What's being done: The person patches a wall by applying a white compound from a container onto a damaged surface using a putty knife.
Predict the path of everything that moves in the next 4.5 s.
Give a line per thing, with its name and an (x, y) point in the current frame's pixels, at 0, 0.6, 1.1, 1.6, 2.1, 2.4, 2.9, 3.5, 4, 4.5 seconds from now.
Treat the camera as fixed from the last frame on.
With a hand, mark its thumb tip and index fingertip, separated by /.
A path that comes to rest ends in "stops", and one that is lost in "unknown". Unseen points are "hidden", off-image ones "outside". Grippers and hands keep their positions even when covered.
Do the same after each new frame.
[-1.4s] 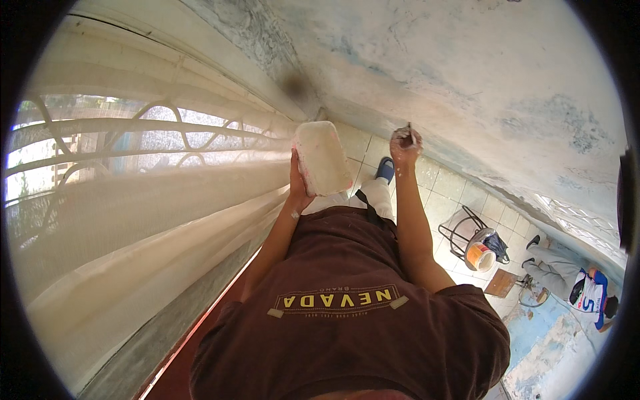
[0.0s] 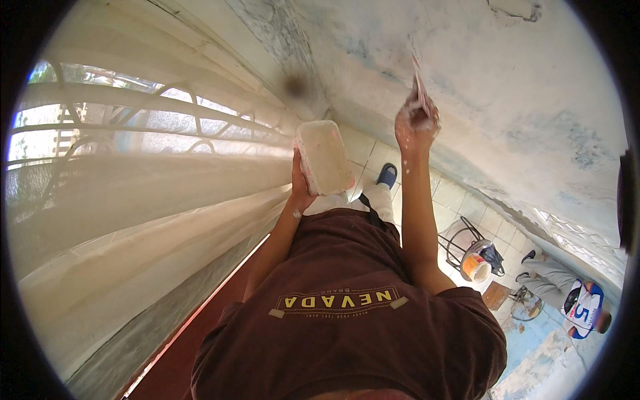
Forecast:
rectangular plastic tub of white compound: hidden hidden (322, 160) (320, 160) (324, 160) (324, 160) (327, 157) (367, 139) (351, 140) (324, 151)
red putty knife: (420, 88) (387, 92) (385, 121) (335, 83) (426, 100) (407, 135) (444, 105) (368, 152) (384, 140) (377, 121)
right hand: (422, 100)/(420, 88) (397, 101)/(391, 94) (389, 120)/(388, 112) (342, 92)/(342, 87) (436, 107)/(431, 101) (410, 130)/(407, 127) (454, 114)/(451, 107) (369, 153)/(373, 149) (391, 136)/(393, 131) (387, 123)/(382, 118)

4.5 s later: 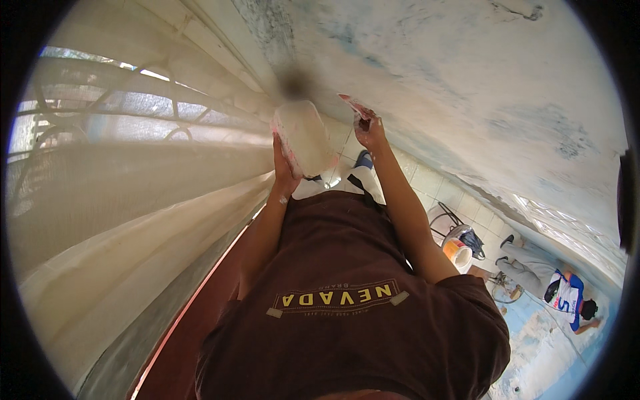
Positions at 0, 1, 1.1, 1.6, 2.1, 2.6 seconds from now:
red putty knife: (356, 108) (353, 81) (379, 90) (364, 91) (371, 113) (393, 101)
right hand: (367, 110)/(362, 105) (358, 80)/(355, 74) (384, 87)/(380, 76) (369, 93)/(367, 90) (380, 112)/(374, 108) (403, 113)/(401, 111)

